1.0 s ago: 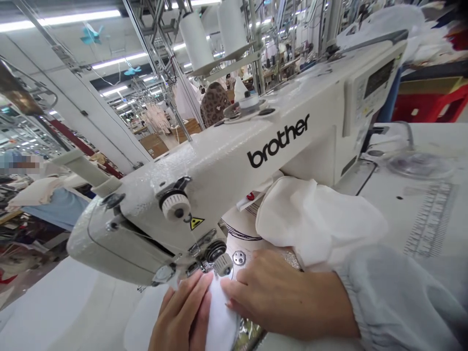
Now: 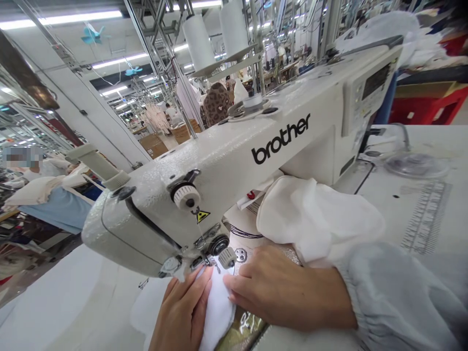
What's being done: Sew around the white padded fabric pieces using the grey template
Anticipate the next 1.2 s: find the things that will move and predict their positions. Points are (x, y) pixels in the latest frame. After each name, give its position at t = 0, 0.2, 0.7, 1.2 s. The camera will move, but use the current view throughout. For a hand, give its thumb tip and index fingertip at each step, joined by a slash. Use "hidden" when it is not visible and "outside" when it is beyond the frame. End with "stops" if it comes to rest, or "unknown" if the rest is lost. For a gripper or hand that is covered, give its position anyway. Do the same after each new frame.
white padded fabric piece: (209, 312) (209, 314) (186, 313) (181, 313)
left hand: (203, 292)/(211, 270) (200, 298)/(211, 278) (215, 307)/(223, 290) (218, 325)/(225, 315)
right hand: (233, 297)/(247, 293) (235, 298)/(253, 296) (237, 305)/(255, 304) (238, 300)/(257, 301)

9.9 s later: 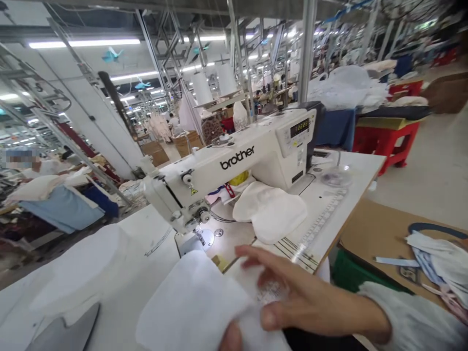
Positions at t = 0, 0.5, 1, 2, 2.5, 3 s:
white padded fabric piece: hidden (183, 329) (196, 328) (195, 341) (198, 340) (181, 349)
right hand: (260, 339)/(233, 276) (199, 283)/(184, 272) (207, 282)/(197, 286) (200, 279)/(191, 270) (200, 272)/(193, 266) outside

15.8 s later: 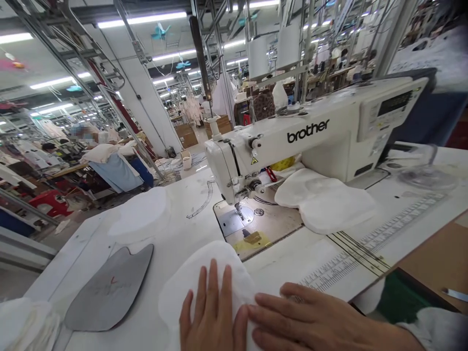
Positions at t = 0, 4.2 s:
white padded fabric piece: (216, 302) (241, 291)
grey template: (111, 288) (238, 285)
right hand: outside/(258, 338) (241, 237)/(239, 227)

